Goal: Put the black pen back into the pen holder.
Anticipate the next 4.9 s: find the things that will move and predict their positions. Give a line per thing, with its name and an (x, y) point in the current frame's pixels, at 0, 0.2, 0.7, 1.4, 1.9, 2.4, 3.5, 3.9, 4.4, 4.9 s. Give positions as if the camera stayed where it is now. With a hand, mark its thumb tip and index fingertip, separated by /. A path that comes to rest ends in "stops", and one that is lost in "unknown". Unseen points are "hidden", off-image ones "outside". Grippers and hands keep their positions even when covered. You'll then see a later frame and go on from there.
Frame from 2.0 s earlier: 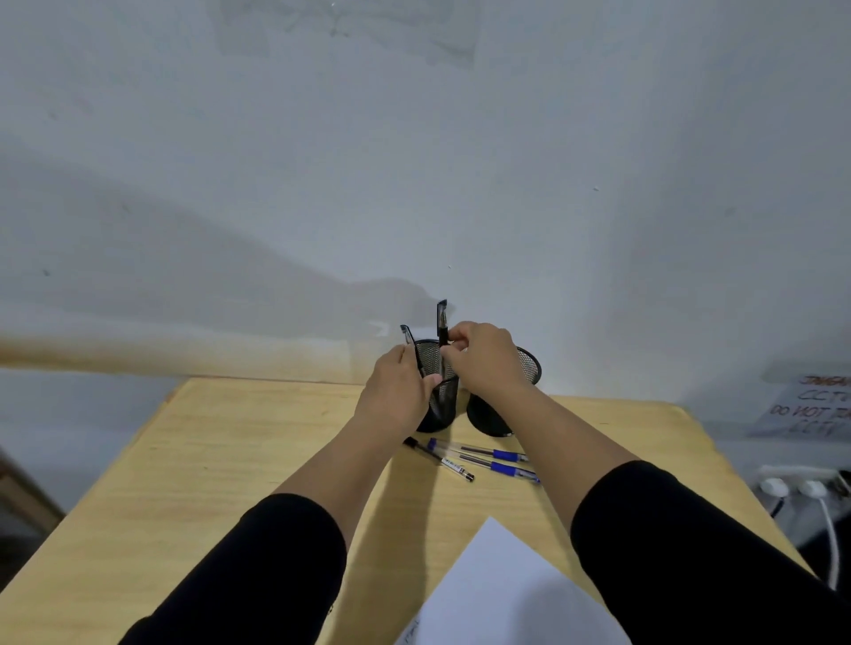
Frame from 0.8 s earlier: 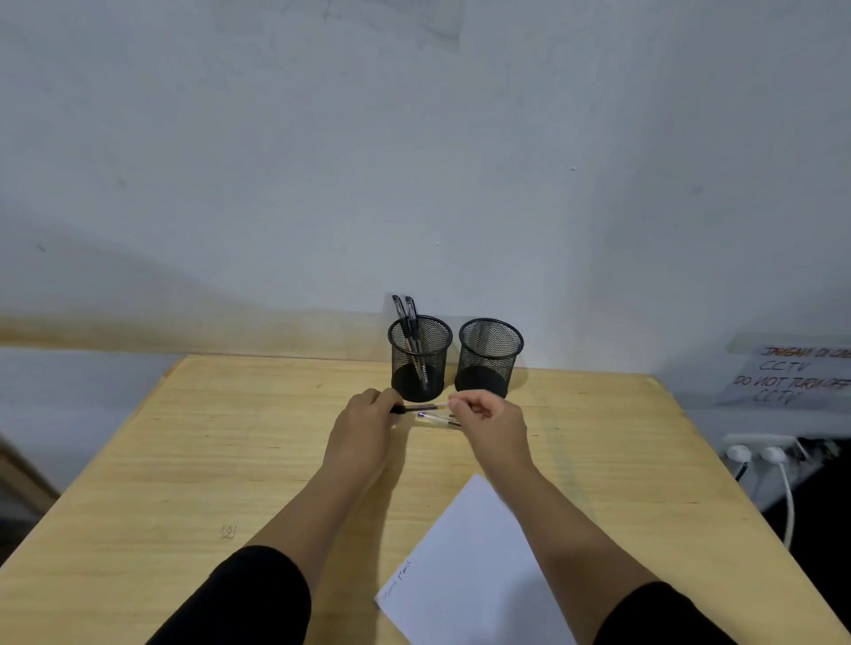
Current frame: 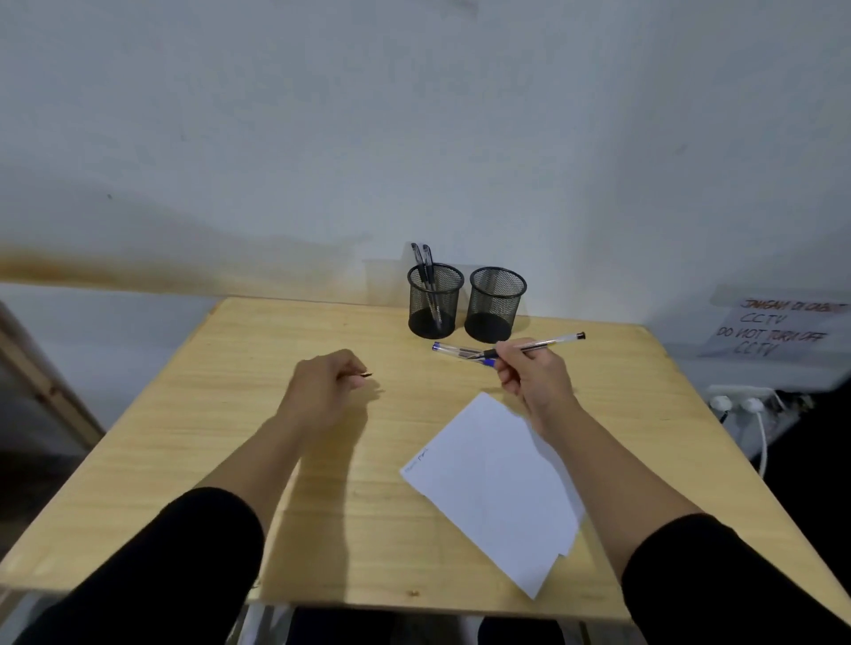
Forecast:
black gel pen with clear barrel: (529, 346) (498, 371) (501, 403) (473, 407) (472, 409) (474, 408) (491, 401) (500, 398) (484, 379) (474, 381)
black pen cap: (359, 375) (399, 396) (395, 401) (395, 401) (395, 401) (395, 401) (395, 401) (396, 402) (415, 394) (418, 391)
left hand: (355, 377)/(361, 373) (405, 400)/(408, 394) (415, 425)/(422, 413) (417, 452)/(423, 445) (418, 450)/(423, 445) (418, 450)/(423, 444) (417, 451)/(424, 445) (387, 396)/(388, 381) (407, 393)/(412, 387) (414, 391)/(423, 390)
right hand: (498, 344)/(495, 351) (467, 370)/(466, 377) (464, 408)/(462, 406) (446, 425)/(444, 434) (445, 423)/(444, 429) (447, 421)/(445, 427) (459, 411)/(457, 416) (472, 391)/(459, 393) (456, 383)/(456, 385) (446, 381)/(447, 389)

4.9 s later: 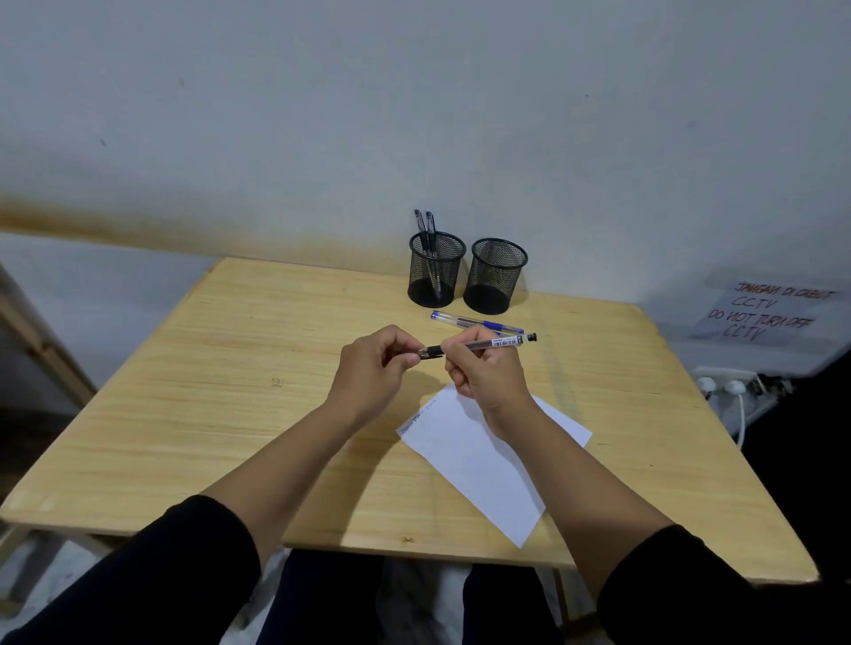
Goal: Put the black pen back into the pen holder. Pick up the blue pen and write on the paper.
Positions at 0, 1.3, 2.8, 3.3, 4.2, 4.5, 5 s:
black gel pen with clear barrel: (473, 346) (471, 211) (448, 257) stops
black pen cap: (418, 354) (478, 170) (461, 228) stops
blue gel pen: (476, 328) (476, 328) (492, 329) (491, 326) (466, 320) (450, 307) (475, 319)
blue pen cap: (512, 340) (512, 340) hidden hidden (421, 290) (396, 306) (419, 317)
left hand: (414, 354)/(423, 352) (439, 246)/(415, 230) (479, 330)/(488, 314) (474, 324)/(479, 320) (427, 284)/(436, 282) (398, 299)/(404, 303) (422, 316)/(432, 313)
right hand: (446, 345)/(447, 351) (466, 204)/(469, 200) (510, 340)/(505, 324) (510, 325)/(509, 316) (445, 319)/(440, 314) (467, 306)/(460, 303) (452, 312)/(450, 319)

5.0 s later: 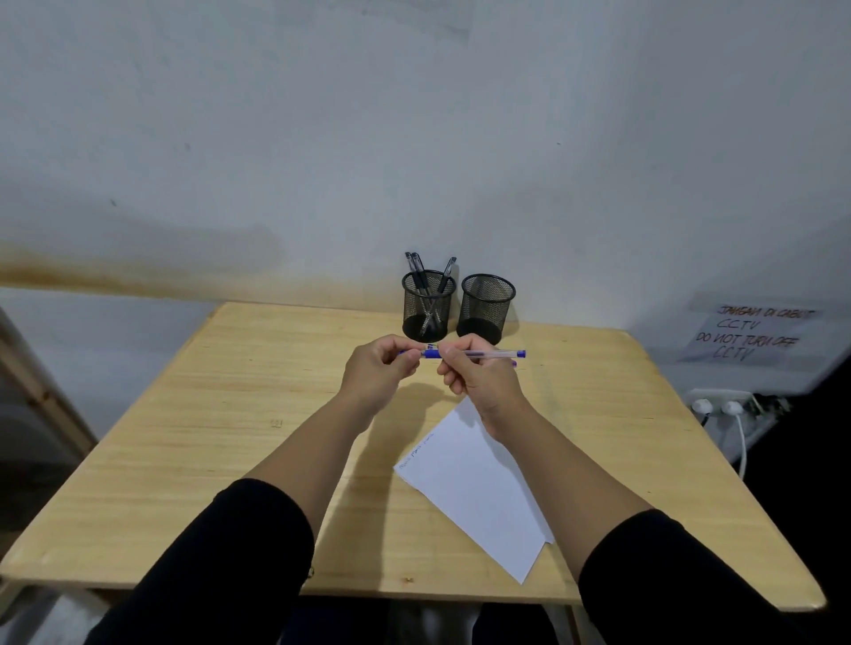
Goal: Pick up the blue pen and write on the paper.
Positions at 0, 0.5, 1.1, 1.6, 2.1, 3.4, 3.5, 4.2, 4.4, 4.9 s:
blue gel pen: (465, 354) (509, 349) (505, 385) (497, 403) (477, 395) (477, 396) (478, 396) (480, 395) (481, 394) (490, 381)
blue pen cap: (412, 354) (383, 385) (398, 389) stops
left hand: (415, 352)/(424, 349) (379, 384)/(385, 382) (394, 391)/(400, 386) (424, 439)/(425, 439) (423, 439)/(426, 432) (422, 439)/(427, 434) (422, 439)/(428, 434) (422, 439)/(427, 434) (422, 438)/(428, 433) (397, 394)/(400, 377)
right hand: (443, 347)/(442, 354) (483, 344)/(475, 345) (480, 376)/(469, 375) (462, 416)/(455, 413) (450, 412)/(447, 419) (450, 411)/(449, 417) (451, 410)/(449, 416) (451, 407)/(451, 413) (454, 407)/(454, 414) (457, 383)/(450, 388)

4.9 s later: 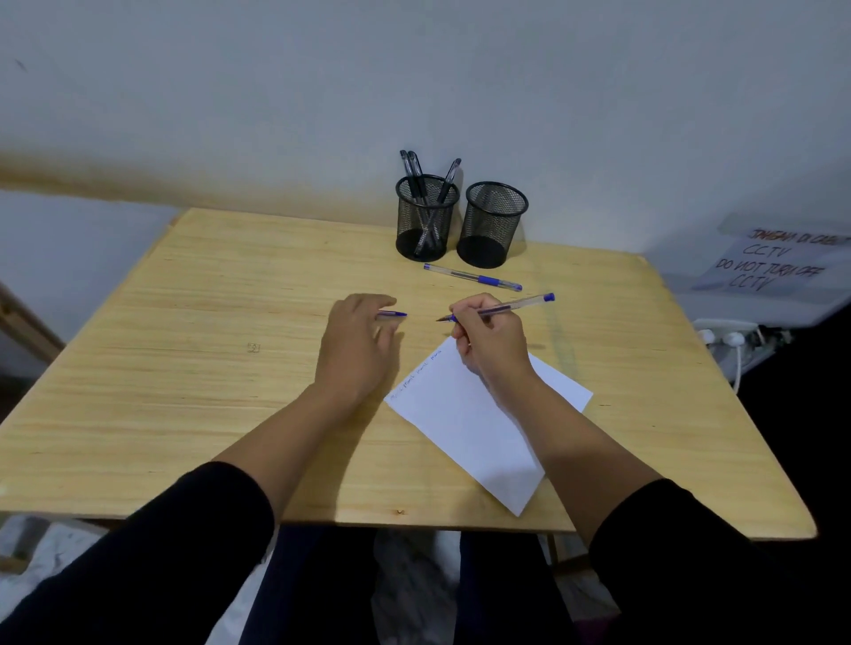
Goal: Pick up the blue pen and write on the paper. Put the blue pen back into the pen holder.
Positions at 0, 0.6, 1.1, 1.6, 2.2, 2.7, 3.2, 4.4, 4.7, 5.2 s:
blue gel pen: (496, 309) (482, 298) (486, 299) (457, 304) (534, 239) (556, 157) (520, 204) (504, 216) stops
blue pen cap: (391, 314) (402, 310) (418, 316) (395, 295) (532, 189) (592, 123) (550, 185) (533, 197) stops
blue gel pen: (473, 277) (473, 277) (473, 277) (473, 277) (473, 277) (473, 277) (473, 277) (489, 276) (458, 272) (465, 259)
blue pen cap: (511, 286) (511, 286) (511, 286) (511, 286) (511, 286) (511, 286) (511, 286) (494, 218) (417, 248) (399, 263)
left hand: (389, 320)/(392, 301) (393, 309)/(402, 311) (416, 306)/(429, 307) (398, 288)/(413, 291) (503, 200)/(497, 173) (512, 211)/(473, 186) (502, 215)/(467, 193) (464, 222)/(463, 212) (431, 230)/(434, 231) (408, 260)/(418, 260)
right hand: (457, 309)/(449, 315) (450, 302)/(449, 304) (449, 299)/(451, 305) (478, 299)/(465, 301) (526, 235)/(522, 232) (550, 155)/(556, 158) (527, 198)/(529, 203) (481, 236)/(481, 251) (432, 271)/(439, 275) (439, 257)/(442, 261)

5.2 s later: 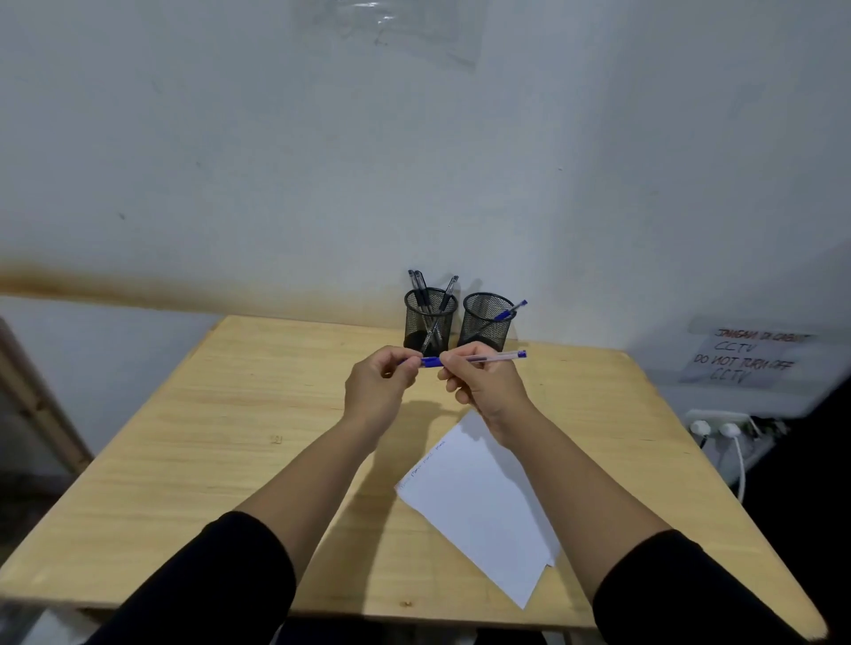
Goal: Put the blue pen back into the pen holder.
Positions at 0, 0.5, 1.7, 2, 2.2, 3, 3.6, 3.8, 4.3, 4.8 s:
blue gel pen: (463, 359) (470, 380) (511, 409) (509, 417) (507, 419) (486, 407) stops
blue pen cap: (408, 363) (418, 372) (405, 414) stops
left hand: (415, 360)/(424, 360) (427, 372)/(435, 373) (402, 403)/(404, 397) (439, 439)/(438, 431) (436, 446)/(438, 440) stops
right hand: (442, 358)/(444, 361) (448, 377)/(449, 382) (487, 401)/(482, 404) (473, 414)/(473, 414) (471, 417)/(471, 416) (458, 421)/(457, 428) (461, 417)/(459, 426) stops

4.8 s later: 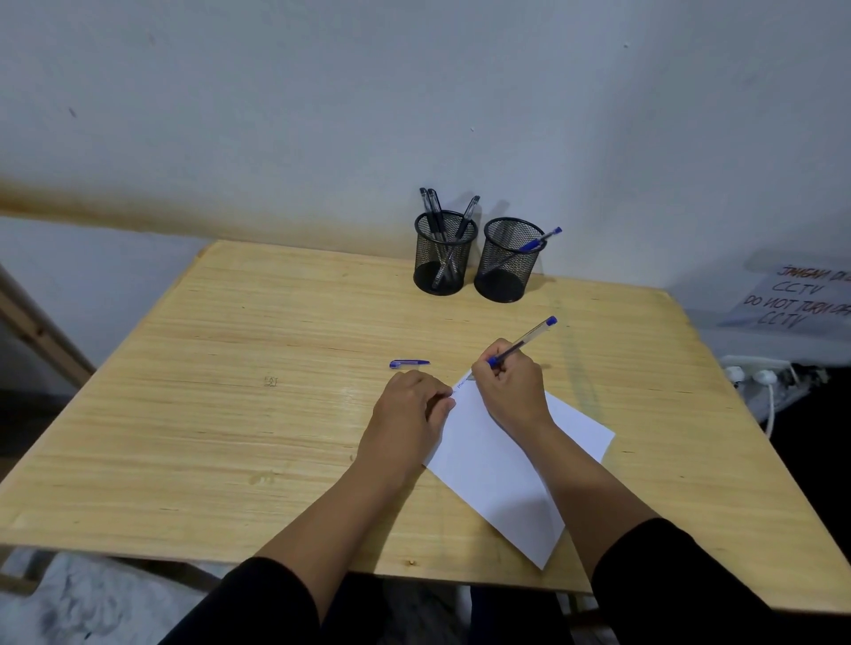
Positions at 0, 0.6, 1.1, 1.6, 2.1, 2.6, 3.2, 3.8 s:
blue gel pen: (512, 350) (543, 359) (510, 346) (508, 335) (499, 334) (485, 341) (532, 301) (588, 222)
blue pen cap: (410, 363) (412, 363) (427, 357) (436, 348) (429, 349) (415, 334) (528, 245) (632, 211)
left hand: (447, 394)/(449, 389) (408, 370)/(411, 343) (419, 357)/(430, 355) (421, 345)/(436, 341) (431, 341)/(446, 339) (415, 329)/(430, 328) (521, 254)/(528, 216) (532, 244)/(486, 221)
right hand: (478, 362)/(478, 370) (513, 349)/(506, 353) (478, 346)/(473, 348) (479, 333)/(476, 339) (468, 333)/(467, 340) (462, 342)/(455, 333) (521, 291)/(518, 281) (591, 216)/(598, 218)

